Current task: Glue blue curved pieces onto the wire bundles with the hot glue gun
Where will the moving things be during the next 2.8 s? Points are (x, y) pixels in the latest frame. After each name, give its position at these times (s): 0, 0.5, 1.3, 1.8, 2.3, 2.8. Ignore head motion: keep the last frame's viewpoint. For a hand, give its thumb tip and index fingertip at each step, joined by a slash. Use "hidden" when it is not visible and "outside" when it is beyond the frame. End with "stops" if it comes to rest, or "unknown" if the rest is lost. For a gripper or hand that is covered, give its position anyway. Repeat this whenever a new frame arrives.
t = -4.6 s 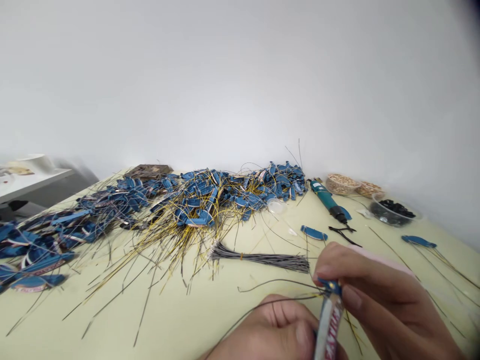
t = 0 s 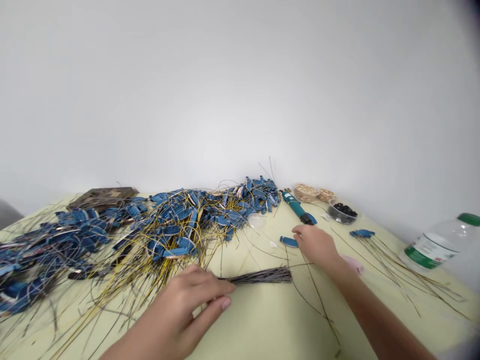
blue curved piece with yellow and grey wires: (289, 242) (286, 238) (276, 300) (269, 310) (239, 346) outside
left hand: (226, 304)/(240, 297) (219, 309)/(230, 305) (243, 297)/(262, 293) (245, 309)/(248, 313) (247, 279)/(228, 286) (215, 282)/(200, 320)
right hand: (293, 238)/(295, 234) (288, 236)/(291, 232) (275, 281)/(271, 290) (264, 293)/(258, 302) (247, 329)/(241, 324) (255, 343)/(250, 339)

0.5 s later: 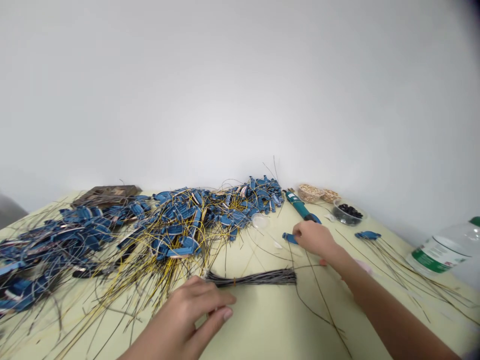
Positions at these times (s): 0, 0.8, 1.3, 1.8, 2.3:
blue curved piece with yellow and grey wires: (292, 238) (297, 307) (284, 314) (254, 353) outside
left hand: (227, 310)/(237, 306) (255, 300)/(274, 296) (255, 311)/(258, 315) (257, 280)/(236, 287) (224, 283)/(208, 321)
right hand: (293, 236)/(296, 232) (286, 283)/(282, 292) (273, 294)/(267, 304) (256, 331)/(249, 326) (267, 347)/(260, 342)

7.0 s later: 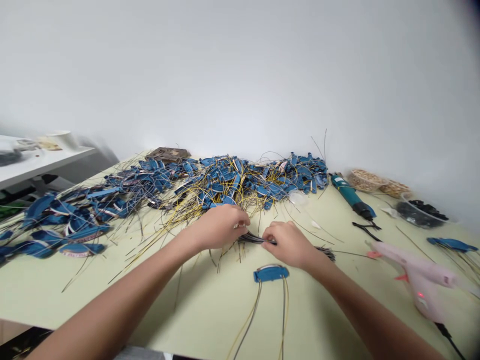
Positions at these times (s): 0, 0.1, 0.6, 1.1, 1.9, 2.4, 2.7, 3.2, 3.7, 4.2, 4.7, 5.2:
tied bundle of grey wires: (283, 246) (285, 248) (288, 250) (291, 251) (292, 251) (289, 252) (288, 252) (287, 251) (286, 252) (283, 250) (286, 252) (292, 252)
few thin grey wires with metal tips: hidden hidden hidden hidden hidden hidden hidden (256, 237) (258, 240) (255, 239) (253, 241) (239, 231)
left hand: (246, 230)/(249, 231) (248, 235)/(249, 231) (252, 238)/(248, 232) (256, 235)/(254, 229) (250, 232)/(260, 234) (247, 238)/(256, 242) (250, 236)/(252, 237) (252, 233)/(249, 234) (254, 240)/(252, 240) (241, 228)/(245, 236) (232, 222)/(234, 231) (190, 203)/(190, 209)
right hand: (260, 244)/(263, 238) (260, 245)/(263, 239) (261, 245)/(264, 237) (262, 244)/(264, 237) (255, 236)/(255, 234) (252, 240)/(254, 237) (254, 239)/(255, 239) (257, 234)/(256, 232) (257, 238)/(257, 235) (261, 247)/(260, 240) (261, 251)/(262, 246) (269, 248)/(270, 243)

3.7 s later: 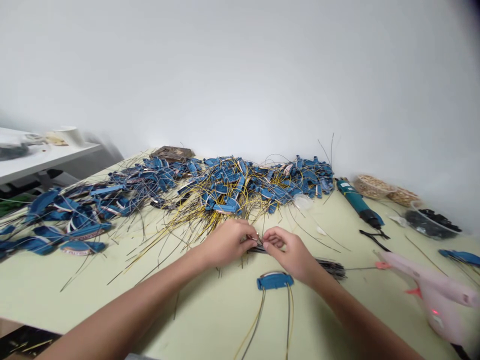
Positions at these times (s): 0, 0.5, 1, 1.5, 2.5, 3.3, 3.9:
tied bundle of grey wires: (293, 259) (289, 256) (292, 259) (299, 258) (295, 241) stops
few thin grey wires with metal tips: (263, 244) (260, 244) (258, 246) (245, 235) (342, 220) (298, 206) (308, 194)
left hand: (259, 244)/(256, 244) (246, 232)/(249, 240) (237, 225)/(239, 234) (196, 204)/(195, 211) (304, 174)/(306, 189) (291, 168)/(283, 161) (299, 159)/(289, 169)
right hand: (262, 243)/(261, 239) (266, 252)/(264, 244) (265, 255)/(266, 250) (273, 253)/(274, 247) (303, 174)/(294, 212) (287, 178)/(275, 195) (325, 157)/(310, 171)

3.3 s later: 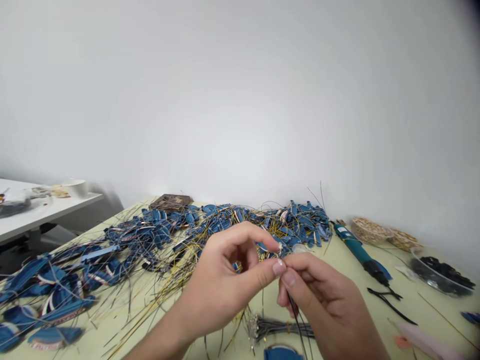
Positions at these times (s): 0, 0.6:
few thin grey wires with metal tips: (294, 308) (303, 289)
left hand: (284, 265)/(277, 253) (290, 252)/(284, 255)
right hand: (282, 272)/(273, 284) (313, 247)/(303, 255)

